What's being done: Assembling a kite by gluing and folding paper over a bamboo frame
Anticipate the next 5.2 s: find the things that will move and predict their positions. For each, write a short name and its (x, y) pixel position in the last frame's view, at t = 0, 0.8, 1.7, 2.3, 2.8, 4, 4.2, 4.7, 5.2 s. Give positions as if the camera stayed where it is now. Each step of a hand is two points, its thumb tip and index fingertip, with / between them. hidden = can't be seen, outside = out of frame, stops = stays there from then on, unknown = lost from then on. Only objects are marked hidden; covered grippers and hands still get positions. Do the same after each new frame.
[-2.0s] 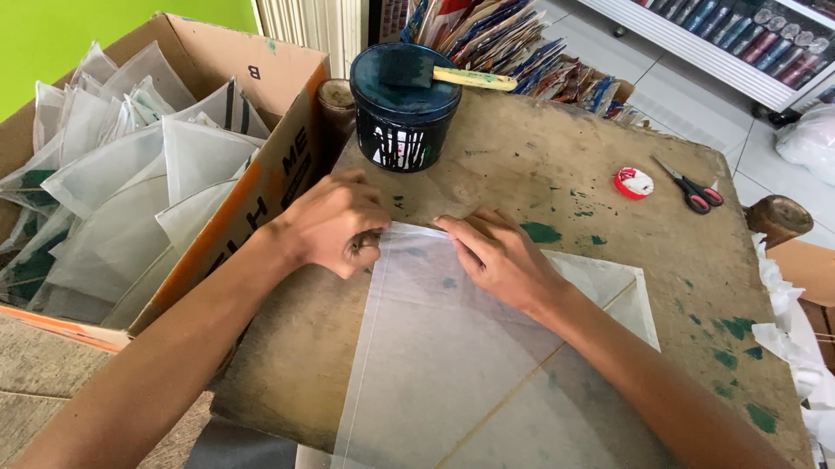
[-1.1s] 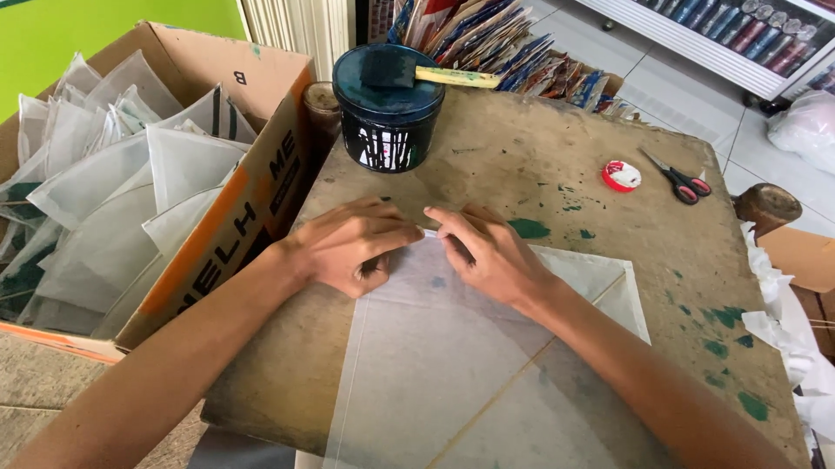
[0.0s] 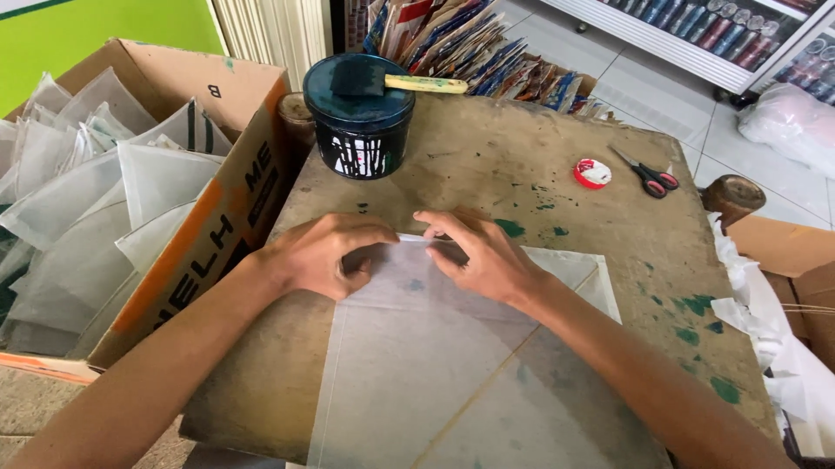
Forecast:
white translucent paper kite with bamboo frame: (470, 365) (483, 366) (483, 365) (482, 363) (484, 362) stops
left hand: (364, 261)/(400, 243) (483, 258)/(485, 235) (495, 259)/(505, 249) (537, 264)/(535, 252) (539, 268)/(545, 254) (583, 286)/(575, 261) (577, 283)/(569, 255) (530, 280)/(534, 248) (511, 268)/(519, 242)
right hand: (431, 246)/(414, 215) (516, 263)/(497, 209) (556, 270)/(538, 222) (552, 266)/(540, 205) (583, 274)/(575, 209) (612, 280)/(601, 218) (611, 282)/(598, 219) (584, 284)/(572, 219) (563, 281)/(561, 217)

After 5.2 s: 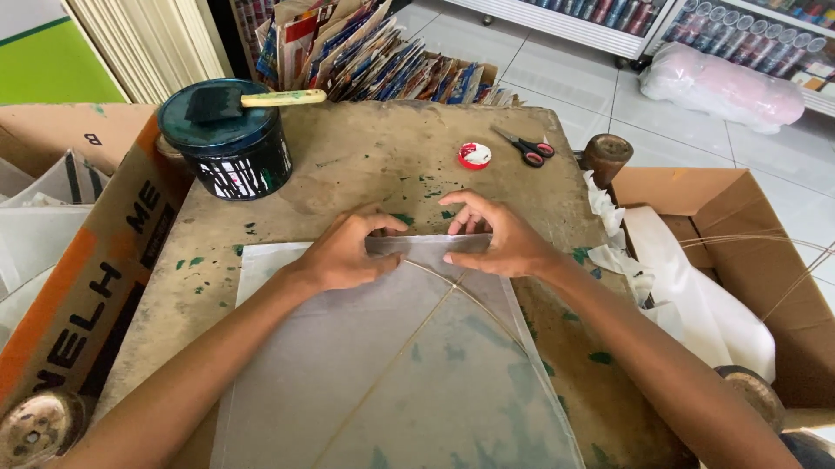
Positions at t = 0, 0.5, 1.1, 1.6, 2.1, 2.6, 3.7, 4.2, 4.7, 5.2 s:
left hand: (397, 257)/(404, 231) (399, 256)/(405, 230) (412, 257)/(406, 246) (415, 269)/(411, 274) (415, 270)/(414, 276) (415, 270)/(413, 277) (408, 279)/(409, 281) (406, 279)/(417, 275) (395, 280)/(413, 270) (394, 279)/(415, 268)
right hand: (449, 259)/(437, 200) (445, 251)/(429, 201) (434, 240)/(415, 201) (433, 238)/(414, 199) (434, 236)/(414, 199) (435, 235)/(415, 199) (435, 238)/(421, 200) (433, 261)/(428, 202) (436, 254)/(437, 202) (434, 240)/(432, 197)

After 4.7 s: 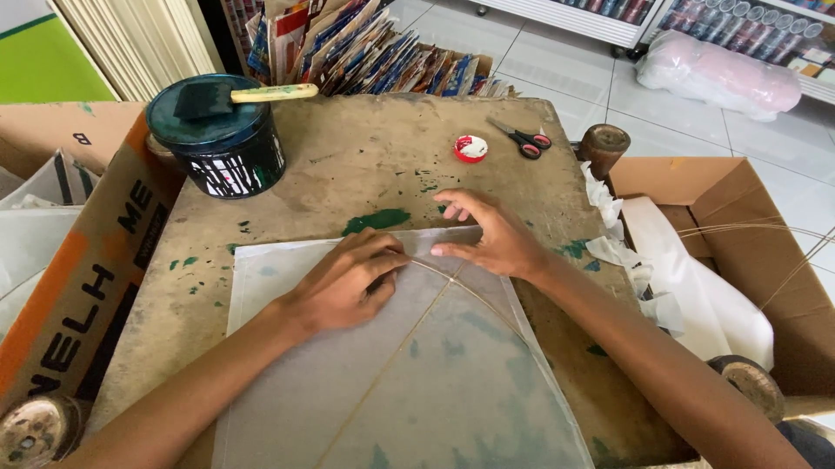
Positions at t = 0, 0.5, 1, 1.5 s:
left hand: (393, 277)/(410, 267) (391, 277)/(412, 265) (381, 278)/(397, 260) (368, 276)/(386, 260)
right hand: (434, 250)/(434, 197) (432, 236)/(428, 192) (446, 250)/(446, 201) (462, 244)/(458, 203)

